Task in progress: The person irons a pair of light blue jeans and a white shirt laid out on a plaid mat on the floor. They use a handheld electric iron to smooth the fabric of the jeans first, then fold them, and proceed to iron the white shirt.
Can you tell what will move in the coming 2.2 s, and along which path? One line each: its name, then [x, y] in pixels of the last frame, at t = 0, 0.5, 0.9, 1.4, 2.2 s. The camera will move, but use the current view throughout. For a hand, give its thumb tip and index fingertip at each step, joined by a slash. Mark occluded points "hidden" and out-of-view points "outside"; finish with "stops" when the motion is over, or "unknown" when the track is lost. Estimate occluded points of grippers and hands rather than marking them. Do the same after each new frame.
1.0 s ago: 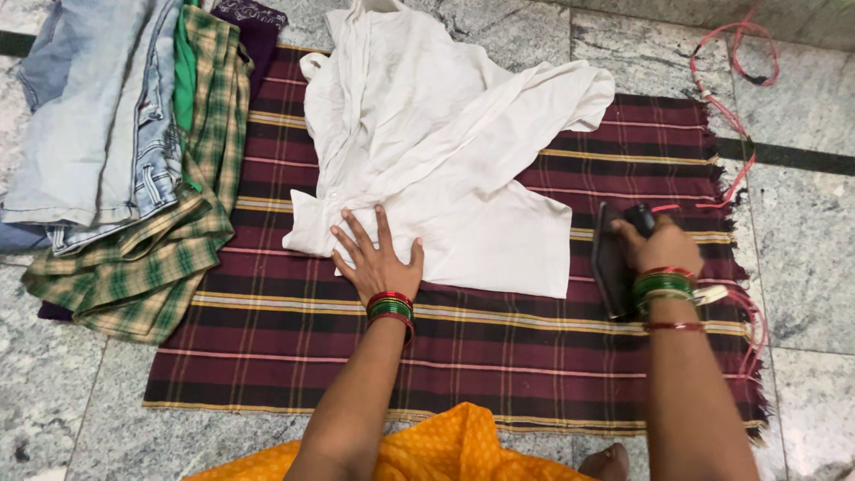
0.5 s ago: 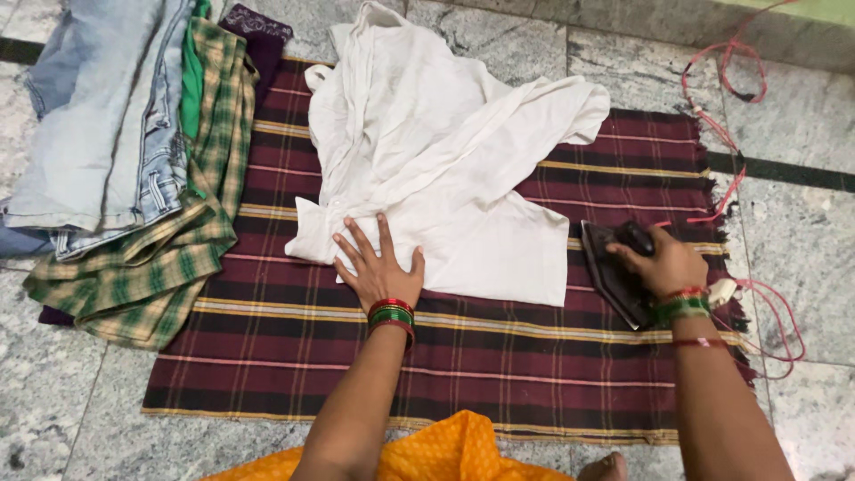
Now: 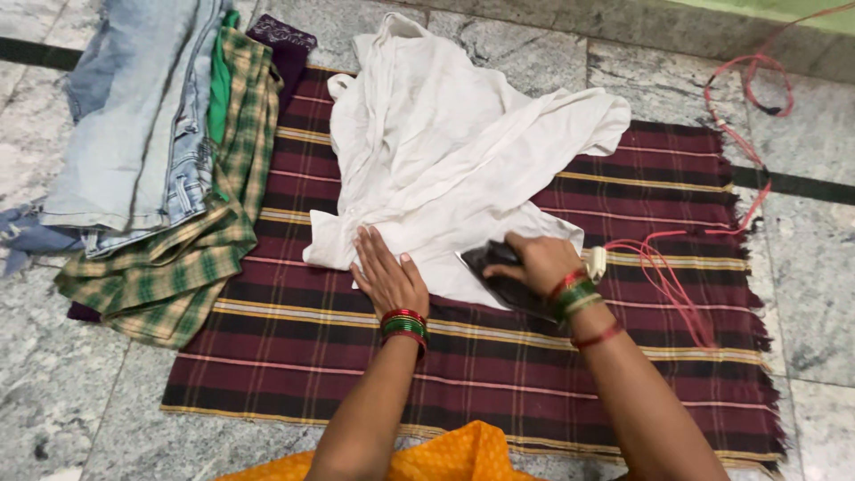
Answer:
black electric iron: [508, 278] [520, 258] [653, 270] [668, 270] [668, 270]
white shirt: [448, 167] [448, 167] [448, 167] [448, 167] [463, 160]
left hand: [402, 253]/[368, 226] [423, 258]/[394, 219] [422, 261]/[393, 222] [423, 256]/[396, 225] [469, 268]/[470, 258]
right hand: [487, 270]/[516, 247] [493, 235]/[527, 221] [635, 239]/[682, 235] [496, 277]/[527, 242] [498, 278]/[549, 240]

